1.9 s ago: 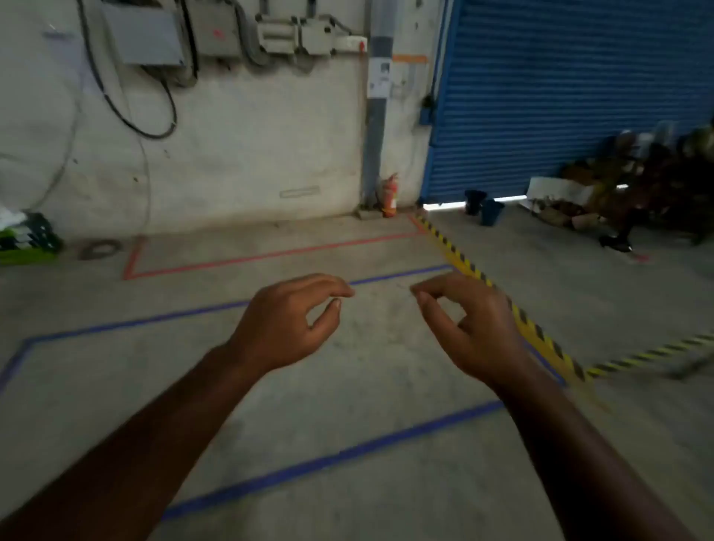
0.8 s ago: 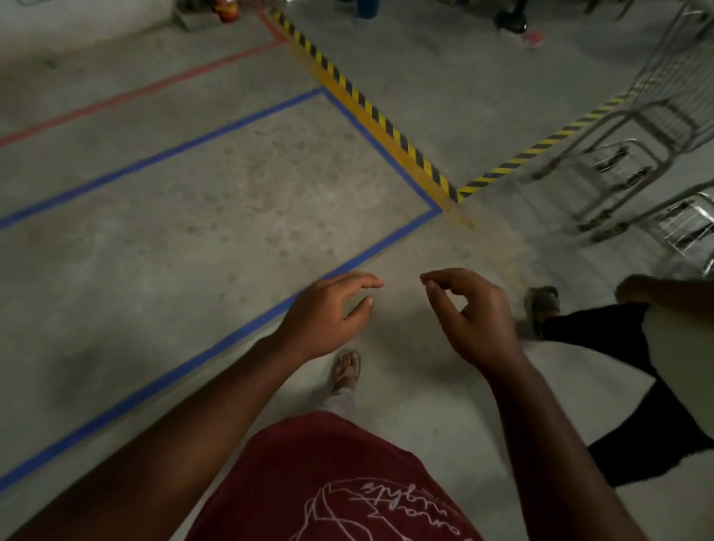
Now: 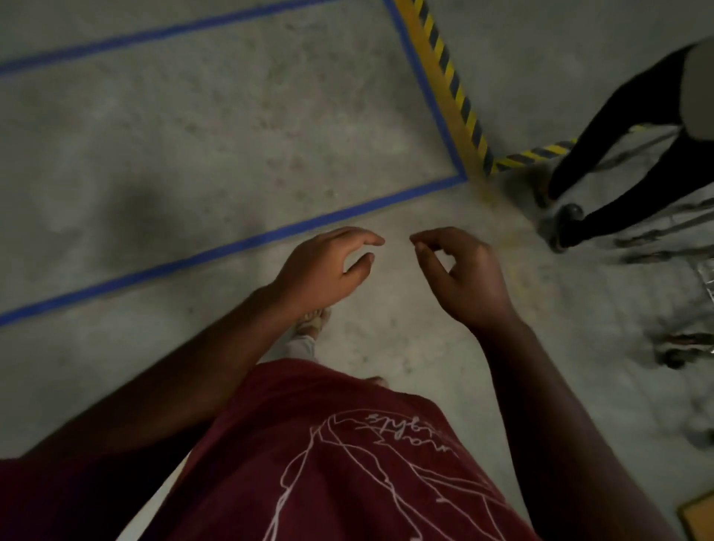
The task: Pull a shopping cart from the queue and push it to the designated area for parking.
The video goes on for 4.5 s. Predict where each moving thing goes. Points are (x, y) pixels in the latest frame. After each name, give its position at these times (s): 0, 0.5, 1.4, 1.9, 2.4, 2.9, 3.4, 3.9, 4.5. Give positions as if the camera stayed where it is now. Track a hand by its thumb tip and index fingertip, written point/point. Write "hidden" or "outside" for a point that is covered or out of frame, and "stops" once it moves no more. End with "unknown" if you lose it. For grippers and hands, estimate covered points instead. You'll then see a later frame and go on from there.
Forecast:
shopping cart with plain chrome handle: (686, 290) (686, 290) (686, 290) (686, 290) (686, 290) outside outside outside outside
left hand: (369, 257)/(378, 239) (479, 318)/(487, 301) outside outside outside outside outside outside outside
right hand: (424, 245)/(416, 240) (550, 317)/(537, 307) outside outside outside outside outside outside outside

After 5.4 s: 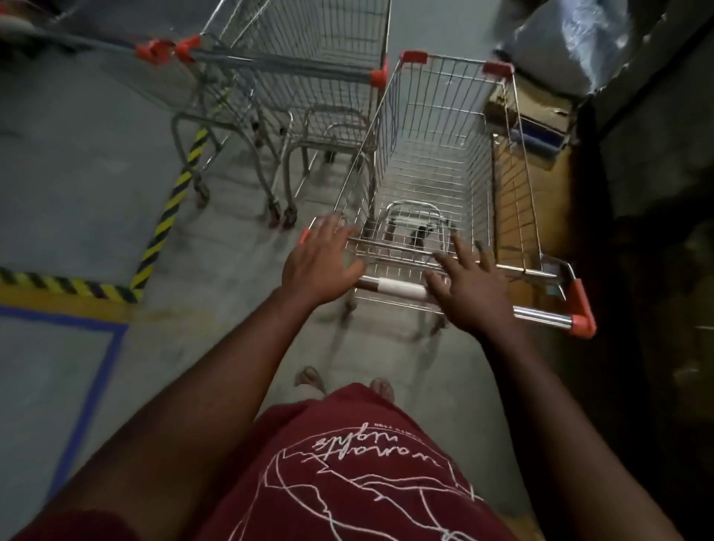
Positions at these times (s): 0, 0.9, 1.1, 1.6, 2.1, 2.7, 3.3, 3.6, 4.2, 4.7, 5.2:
shopping cart with white handle label: (437, 190) (343, 345) (307, 386) outside outside outside outside outside outside outside outside
left hand: (362, 259)/(351, 228) outside/(201, 526) outside outside outside outside outside outside outside outside outside
right hand: (426, 273)/(435, 251) outside/(322, 514) outside outside outside outside outside outside outside outside outside

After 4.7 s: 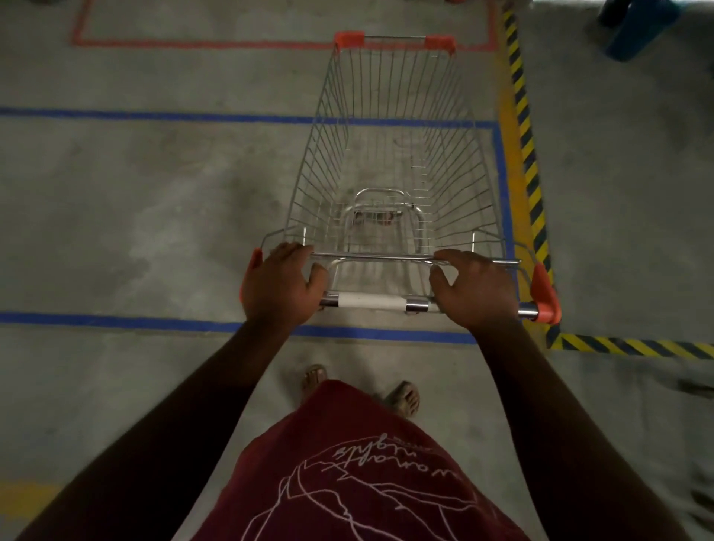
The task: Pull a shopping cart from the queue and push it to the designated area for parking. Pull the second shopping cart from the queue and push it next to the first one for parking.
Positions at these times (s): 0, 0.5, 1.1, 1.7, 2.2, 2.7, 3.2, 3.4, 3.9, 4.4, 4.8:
shopping cart with white handle label: (393, 159) (444, 170) (459, 184) (461, 189) (460, 191) (442, 214) stops
left hand: (314, 266)/(307, 252) (372, 283)/(363, 261) (403, 316)/(386, 289) (407, 317)/(387, 292) (412, 318)/(394, 290) (567, 375)/(588, 354) (623, 540)/outside outside (500, 384)/(524, 371) (456, 358)/(468, 316) (524, 395)/(552, 366)
right hand: (434, 267)/(437, 253) (494, 286)/(497, 275) (527, 307)/(523, 295) (525, 310)/(525, 298) (534, 308)/(530, 294) (651, 393)/(654, 372) outside outside (552, 426)/(561, 406) (499, 367)/(512, 346) (580, 432)/(601, 410)

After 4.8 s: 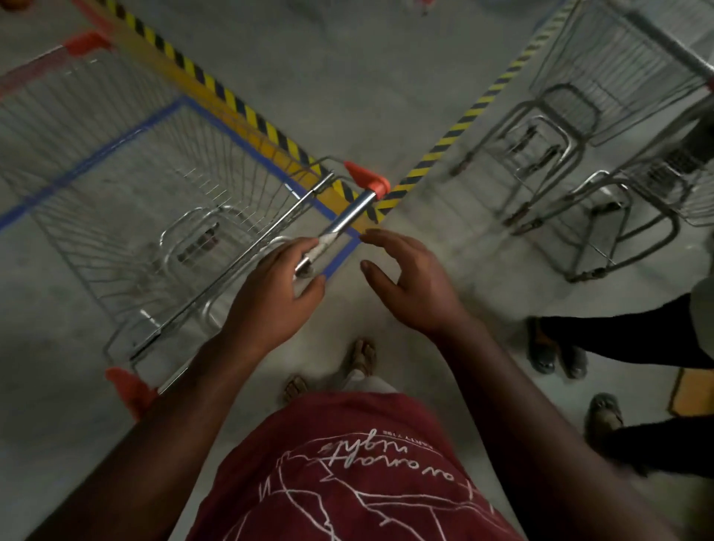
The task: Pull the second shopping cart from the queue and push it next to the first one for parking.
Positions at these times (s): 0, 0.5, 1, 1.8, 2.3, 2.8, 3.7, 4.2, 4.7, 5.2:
shopping cart with plain chrome handle: (636, 195) (636, 195) (636, 195) (636, 195) (636, 195) outside outside outside outside outside
left hand: (322, 277)/(319, 240) (468, 216)/(469, 189) (591, 198)/(601, 177) (694, 109)/(704, 100) outside outside outside outside outside outside
right hand: (367, 263)/(367, 236) (515, 220)/(514, 200) (637, 203)/(634, 194) outside outside outside outside outside outside outside

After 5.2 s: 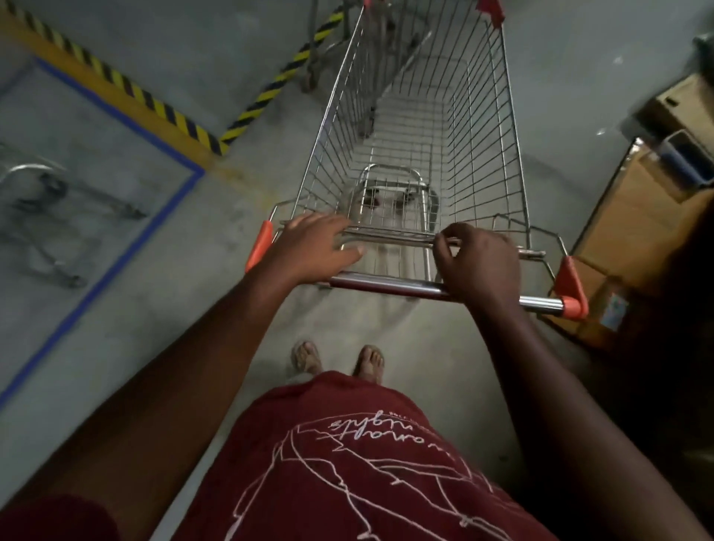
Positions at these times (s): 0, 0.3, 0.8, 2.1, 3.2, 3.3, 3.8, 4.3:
shopping cart with plain chrome handle: (415, 134) (361, 172) (227, 280) outside outside outside outside outside
left hand: (365, 249)/(352, 223) (312, 310)/(299, 273) (190, 461)/(177, 412) outside outside outside outside outside
right hand: (443, 232)/(446, 236) (382, 286)/(391, 284) (260, 415)/(272, 388) outside outside outside outside outside

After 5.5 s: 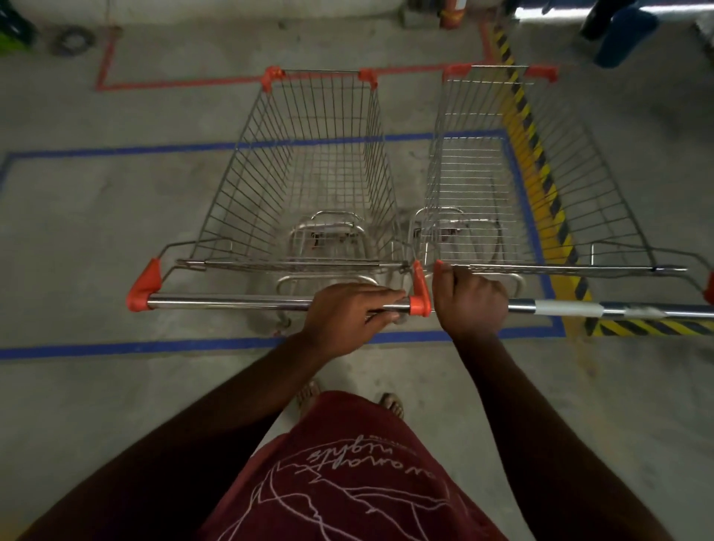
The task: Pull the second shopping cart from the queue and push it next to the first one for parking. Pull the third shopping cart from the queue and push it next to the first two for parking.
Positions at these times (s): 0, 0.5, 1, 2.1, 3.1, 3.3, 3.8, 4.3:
shopping cart with white handle label: (515, 184) (502, 187) (492, 181) (498, 182) (393, 219) (393, 219) (393, 219) hidden
shopping cart with plain chrome handle: (307, 184) (327, 189) (340, 192) (362, 209) (649, 416) hidden hidden hidden
left hand: (396, 314)/(400, 292) (407, 309)/(409, 285) (408, 309)/(410, 283) (432, 298)/(433, 271) outside outside outside outside
right hand: (455, 263)/(459, 280) (436, 272)/(448, 289) (456, 269)/(456, 295) (483, 297)/(495, 274) outside outside outside outside

